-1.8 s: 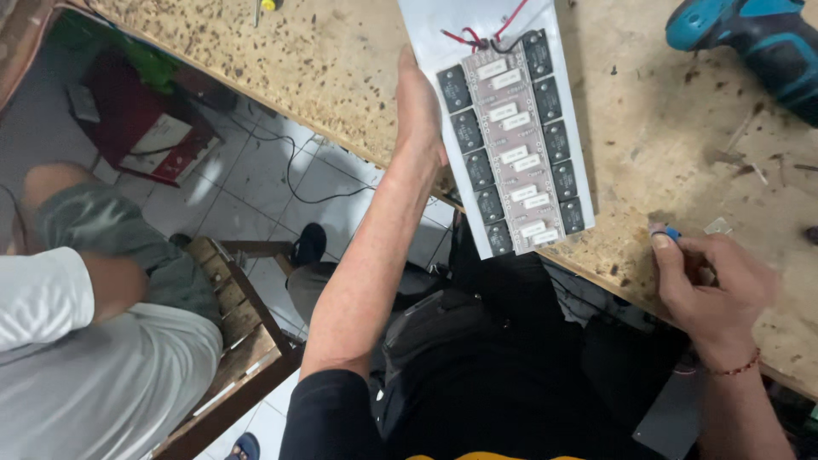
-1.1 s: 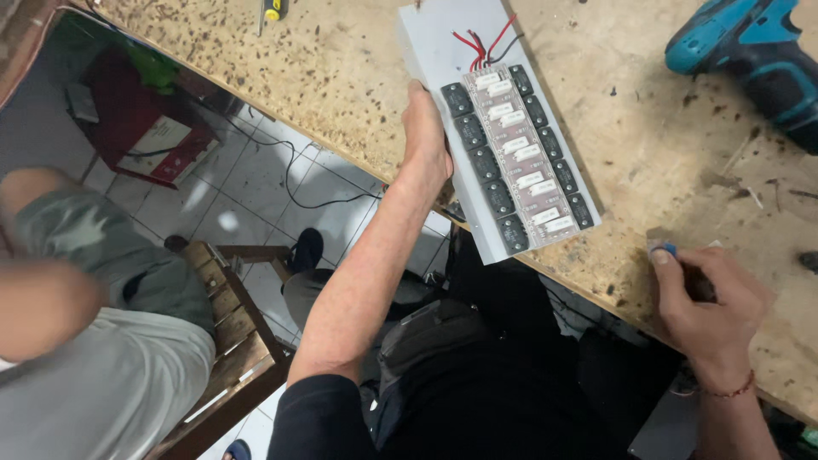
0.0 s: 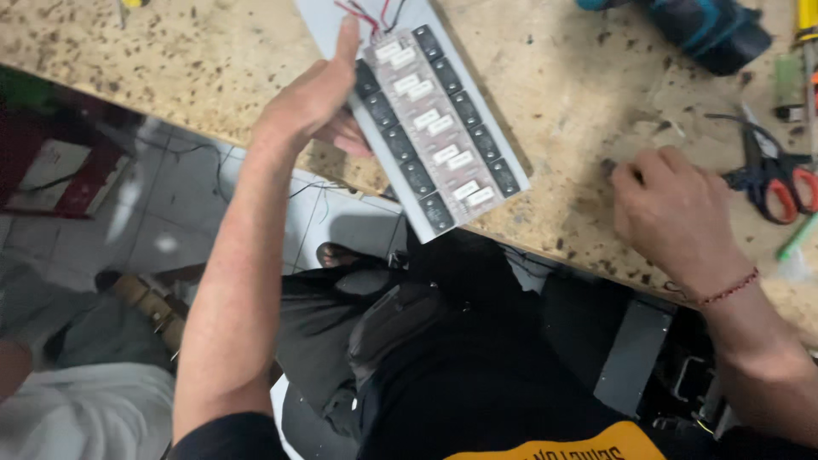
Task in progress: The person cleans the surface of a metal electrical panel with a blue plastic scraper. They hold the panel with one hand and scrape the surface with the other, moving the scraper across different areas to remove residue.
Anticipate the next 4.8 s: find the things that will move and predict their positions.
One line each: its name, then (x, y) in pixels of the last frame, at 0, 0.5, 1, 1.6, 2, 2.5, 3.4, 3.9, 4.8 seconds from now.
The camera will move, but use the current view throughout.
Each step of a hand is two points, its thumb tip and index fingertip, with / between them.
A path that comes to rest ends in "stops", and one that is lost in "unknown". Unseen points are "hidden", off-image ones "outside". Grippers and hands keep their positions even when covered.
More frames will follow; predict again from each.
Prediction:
blue and brown scraper strip: (610, 167) hidden hidden (572, 128) (572, 147) (573, 176) (445, 262) (447, 255) (433, 254)
left hand: (356, 21)/(391, 108) (361, 25)/(370, 115) (257, 84)/(310, 158) (269, 316)/(240, 325) (265, 314)/(234, 322) (267, 319)/(258, 323) (265, 316)/(242, 323) (262, 326)/(257, 329) (263, 329)/(255, 332)
right hand: (644, 178)/(642, 194) (627, 160)/(629, 171) (639, 193)/(657, 211) (585, 149)/(595, 149) (607, 256)/(582, 249) (568, 178)/(550, 158) (446, 247)/(448, 259) (445, 235)/(437, 245) (457, 254)/(437, 250)

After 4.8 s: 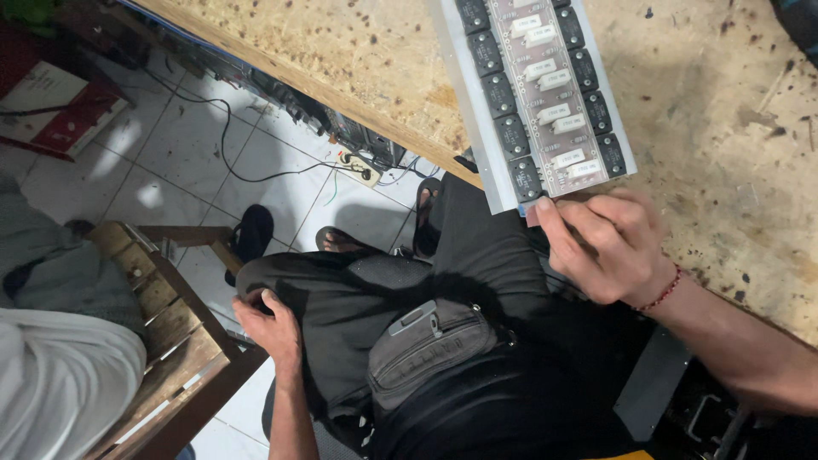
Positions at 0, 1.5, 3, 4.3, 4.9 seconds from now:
blue and brown scraper strip: (532, 211) (537, 204) (533, 205) hidden (602, 225)
right hand: (561, 214)/(539, 206) (545, 218)/(541, 207) (530, 209)/(535, 212) (506, 199)/(523, 212) (578, 218)/(585, 218)

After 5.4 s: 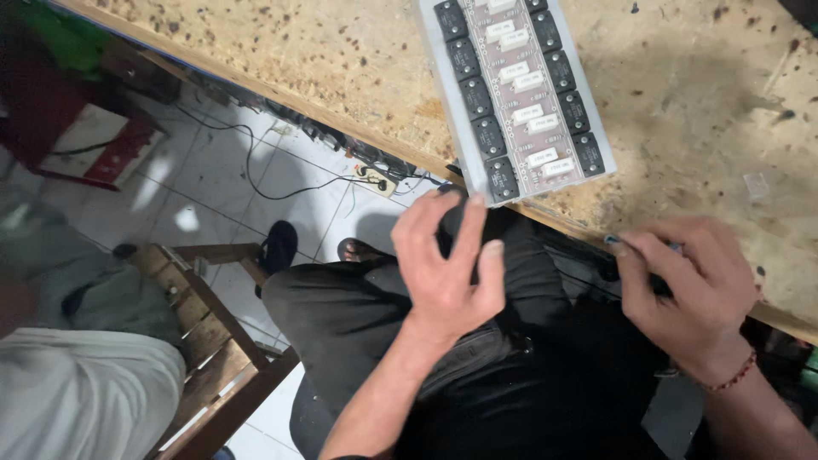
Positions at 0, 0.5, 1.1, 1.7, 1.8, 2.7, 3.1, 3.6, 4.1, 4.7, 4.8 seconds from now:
blue and brown scraper strip: (619, 240) (561, 225) (520, 211) (510, 214) (508, 215) (500, 211) (491, 212) (507, 211) (494, 217) (510, 215) (489, 221)
left hand: (484, 235)/(476, 200) (462, 298)/(462, 289) (301, 285)/(285, 284) stops
right hand: (628, 230)/(626, 238) (576, 221)/(575, 221) (519, 209)/(533, 214) (507, 203)/(524, 212) (508, 202)/(524, 213) (504, 209)/(511, 214) (503, 216)/(499, 215) (516, 213)/(519, 215) (501, 211)/(507, 216) (514, 221)/(517, 217) (497, 227)/(499, 220)

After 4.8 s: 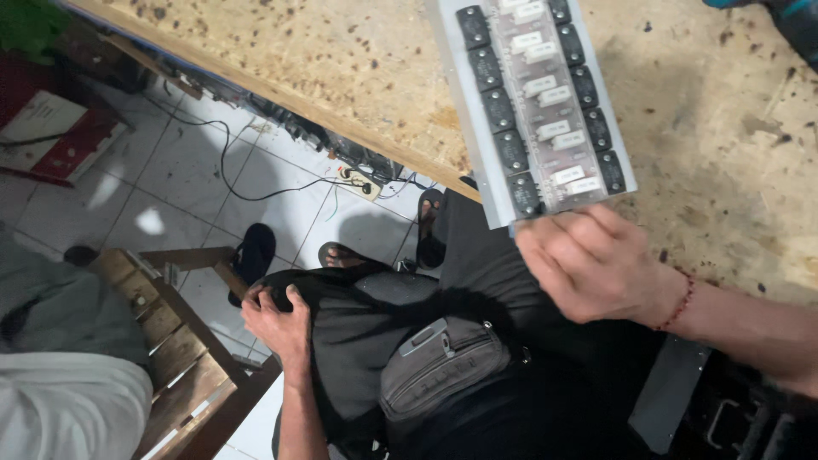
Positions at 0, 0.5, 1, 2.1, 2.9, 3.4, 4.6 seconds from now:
blue and brown scraper strip: (515, 230) (539, 225) (512, 227) (529, 223) (511, 226) (700, 216) (632, 195)
left hand: (291, 290)/(275, 292) (291, 290)/(274, 291) (293, 288)/(275, 291) (291, 289)/(271, 291) (293, 287)/(272, 288) (383, 253)/(353, 228) (280, 298)/(251, 292)
right hand: (524, 236)/(527, 230) (538, 229)/(544, 224) (533, 243)/(527, 231) (534, 228)/(538, 225) (523, 223)/(534, 231) (697, 208)/(696, 208) (647, 178)/(640, 192)

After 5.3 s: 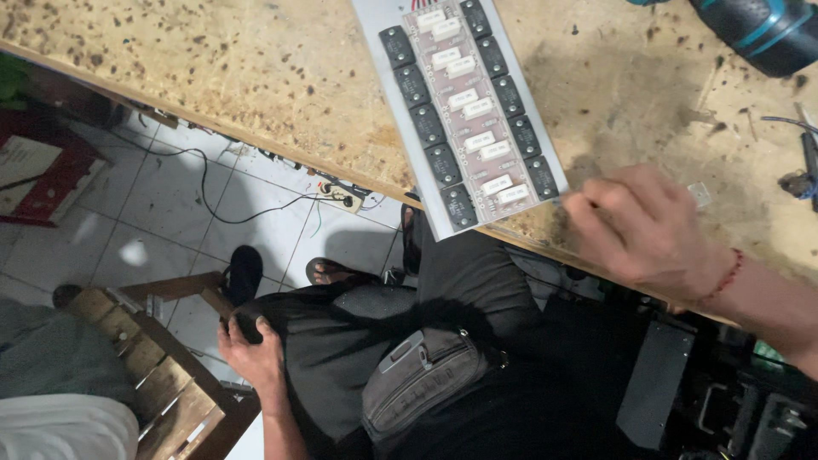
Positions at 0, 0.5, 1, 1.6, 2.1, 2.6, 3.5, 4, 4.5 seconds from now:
blue and brown scraper strip: (565, 197) (628, 171) (613, 165) (598, 227) (588, 231) (578, 218) (593, 225) (513, 81) (580, 203)
right hand: (564, 194)/(570, 205) (624, 171)/(624, 170) (601, 177)/(599, 203) (558, 176)/(611, 233) (567, 174)/(597, 208) (553, 156)/(582, 177) (555, 155)/(584, 176) (506, 24)/(509, 27) (547, 137)/(575, 159)

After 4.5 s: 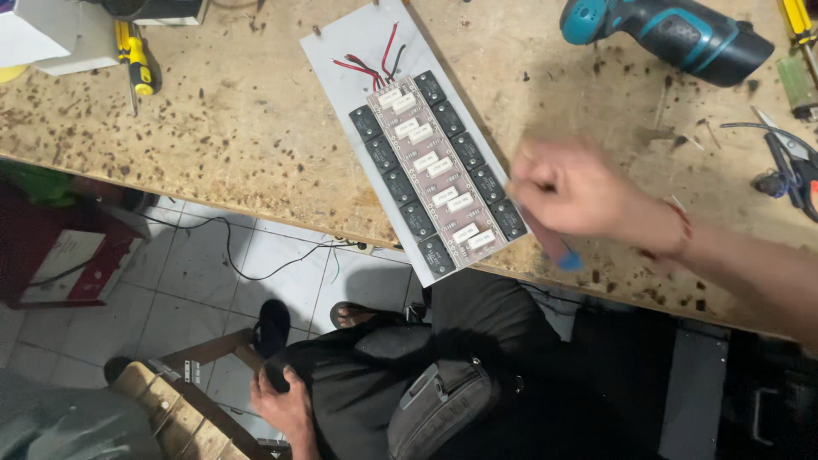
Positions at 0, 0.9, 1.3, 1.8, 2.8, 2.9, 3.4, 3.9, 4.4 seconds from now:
blue and brown scraper strip: (550, 239) (524, 185) (446, 69) (497, 111) (701, 254) (682, 246) (588, 173) (548, 125) (625, 107)
right hand: (510, 182)/(537, 200) (489, 140)/(508, 150) (430, 50)/(434, 55) (455, 84)/(466, 96) (663, 215)/(664, 209) (661, 200)/(660, 200) (571, 170)/(552, 164) (565, 159)/(498, 125) (553, 165)/(470, 127)

